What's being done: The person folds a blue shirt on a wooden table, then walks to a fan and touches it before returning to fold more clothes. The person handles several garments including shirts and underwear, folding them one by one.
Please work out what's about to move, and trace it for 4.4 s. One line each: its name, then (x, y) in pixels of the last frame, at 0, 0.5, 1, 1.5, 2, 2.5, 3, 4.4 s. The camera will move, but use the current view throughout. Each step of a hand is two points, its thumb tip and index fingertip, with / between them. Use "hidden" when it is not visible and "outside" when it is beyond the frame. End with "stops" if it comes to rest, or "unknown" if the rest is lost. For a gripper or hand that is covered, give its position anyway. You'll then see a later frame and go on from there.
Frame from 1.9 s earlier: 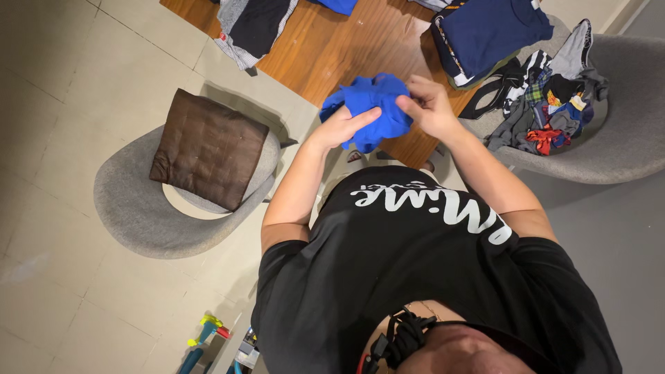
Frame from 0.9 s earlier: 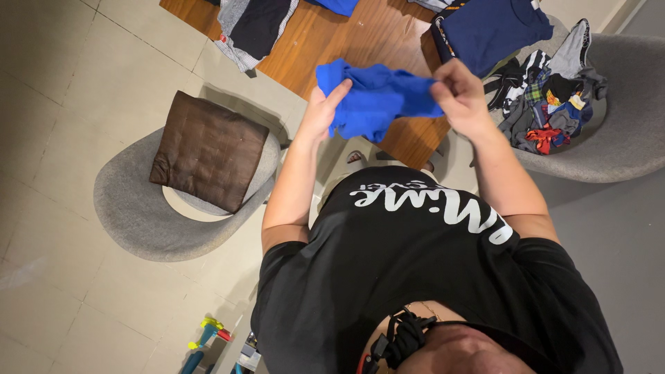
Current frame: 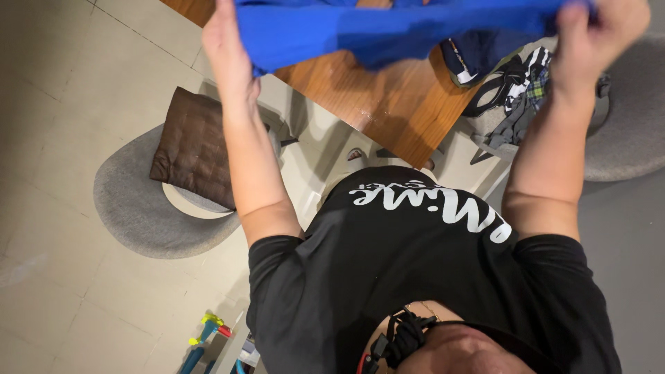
blue polo shirt with crest: (395, 29) (362, 81) (361, 81) (362, 83) (371, 78) (372, 84) (370, 68) (360, 58)
left hand: (229, 7)/(253, 10) (306, 112)/(306, 116) (310, 123)/(299, 118) (317, 118)/(304, 109) (329, 43)/(322, 28) (327, 48)/(318, 31) (283, 14)/(292, 24) (322, 95)/(323, 48)
right hand: (557, 17)/(564, 22) (426, 138)/(428, 132) (427, 142)/(429, 133) (440, 128)/(441, 124) (423, 47)/(426, 46) (388, 20)/(404, 14) (434, 8)/(435, 16) (413, 65)/(407, 64)

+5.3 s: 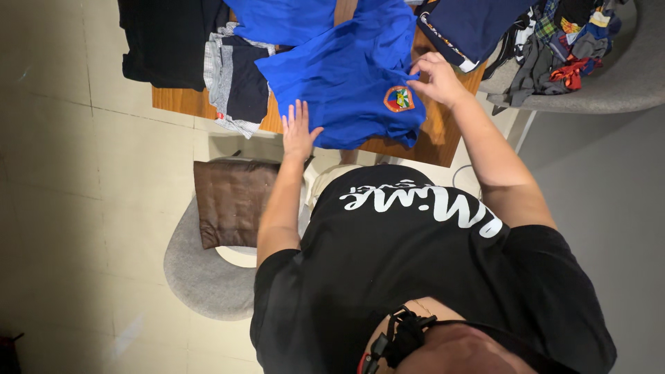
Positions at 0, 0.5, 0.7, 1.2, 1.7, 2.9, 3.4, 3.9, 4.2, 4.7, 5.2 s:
left hand: (324, 128)/(304, 101) (320, 128)/(301, 100) (315, 127)/(293, 102) (303, 121)/(292, 120) (305, 105)/(293, 87) (328, 108)/(317, 80) (328, 108)/(318, 80) (359, 94)/(364, 76) (389, 87)/(402, 76) (402, 87)/(408, 79) (400, 84)/(403, 80)
right hand: (412, 85)/(417, 76) (420, 56)/(434, 53) (437, 46)/(448, 47) (404, 113)/(416, 111) (432, 78)/(437, 75) (427, 69)/(439, 60) (456, 66)/(457, 56) (407, 91)/(406, 79) (406, 98)/(408, 88) (408, 104)/(408, 97) (413, 94)/(417, 89)

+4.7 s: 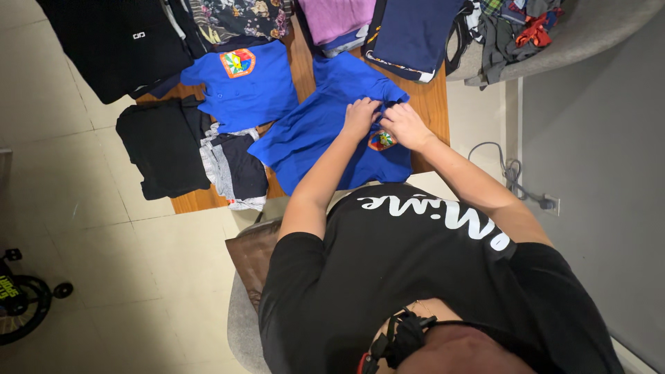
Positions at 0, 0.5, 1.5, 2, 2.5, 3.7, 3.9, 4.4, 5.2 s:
blue polo shirt with crest: (335, 128) (335, 128) (339, 131) (339, 132) (340, 131) (342, 132) (343, 132) (343, 133) (353, 128)
left hand: (377, 114)/(380, 105) (374, 112)/(375, 108) (380, 110)/(376, 102) (376, 108)/(376, 99) (375, 108)/(381, 94) (383, 128)/(392, 112) (383, 129)/(391, 112) (384, 130)/(392, 113) (317, 156)/(305, 147)
right hand: (386, 130)/(384, 124) (388, 118)/(390, 112) (394, 126)/(395, 121) (389, 129)/(391, 125) (393, 122)/(393, 118) (405, 100)/(403, 90) (412, 91)/(417, 84) (408, 98)/(405, 95) (422, 134)/(422, 116)

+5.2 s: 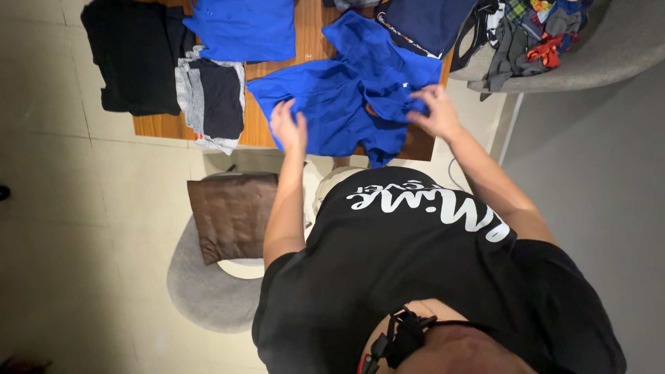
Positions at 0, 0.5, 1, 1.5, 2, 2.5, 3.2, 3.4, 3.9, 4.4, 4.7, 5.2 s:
blue polo shirt with crest: (345, 93) (340, 98) (343, 98) (339, 101) (365, 87) (342, 55) (327, 99) (325, 95) (325, 93) (327, 89) stops
left hand: (300, 113)/(290, 99) (291, 137)/(271, 138) (306, 151)/(298, 145) (280, 142)/(273, 133) (231, 138)/(219, 107) (204, 115)/(182, 86) (276, 153)/(270, 142) (282, 120)/(279, 115) (351, 62)/(349, 54) (372, 55)/(363, 52) (374, 56)/(366, 55) (375, 54)/(366, 44)
right hand: (411, 118)/(416, 99) (447, 73)/(458, 67) (395, 162)/(377, 146) (402, 136)/(394, 127) (521, 41)/(532, 30) outside (393, 137)/(392, 130) (390, 87)/(393, 82) (377, 91)/(376, 75) (388, 83)/(389, 78) (391, 85)/(398, 80) (395, 84)/(399, 77)

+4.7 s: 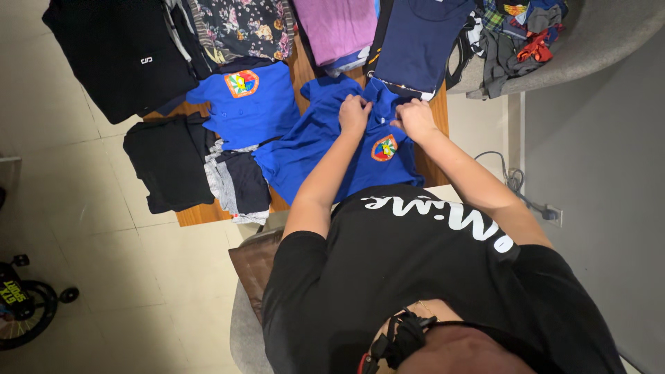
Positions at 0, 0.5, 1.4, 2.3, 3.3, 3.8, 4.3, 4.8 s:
left hand: (371, 103)/(364, 104) (372, 101)/(361, 96) (381, 111)/(381, 106) (381, 112)/(383, 109) (384, 116)/(385, 112) (383, 112)/(386, 114) (386, 111)/(387, 104) (340, 133)/(330, 120)
right hand: (394, 124)/(399, 118) (398, 124)/(400, 118) (385, 122)/(385, 114) (388, 116)/(387, 109) (391, 114)/(392, 109) (387, 118)/(390, 110) (390, 115)/(391, 105) (378, 133)/(377, 123)

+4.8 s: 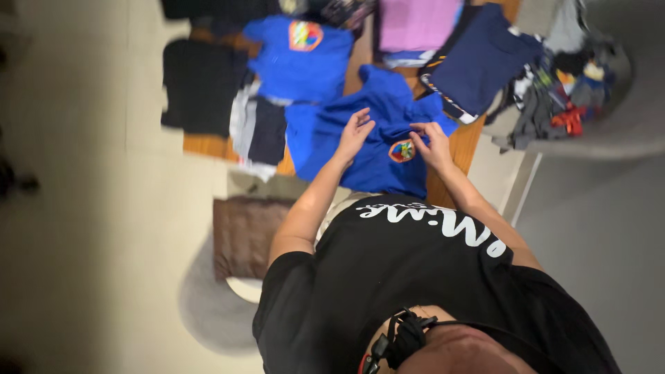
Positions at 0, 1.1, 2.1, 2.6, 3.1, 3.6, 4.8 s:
left hand: (373, 122)/(368, 107) (308, 289)/(309, 268) (293, 257)/(300, 232) (313, 188)/(331, 165) (268, 114)/(293, 104) (259, 120)/(285, 107) (139, 85)/(167, 77)
right hand: (412, 134)/(413, 124) (339, 253)/(335, 251) (354, 187)/(347, 190) (415, 132)/(401, 137) (368, 101)/(352, 104) (356, 88)/(339, 91) (217, 74)/(198, 75)

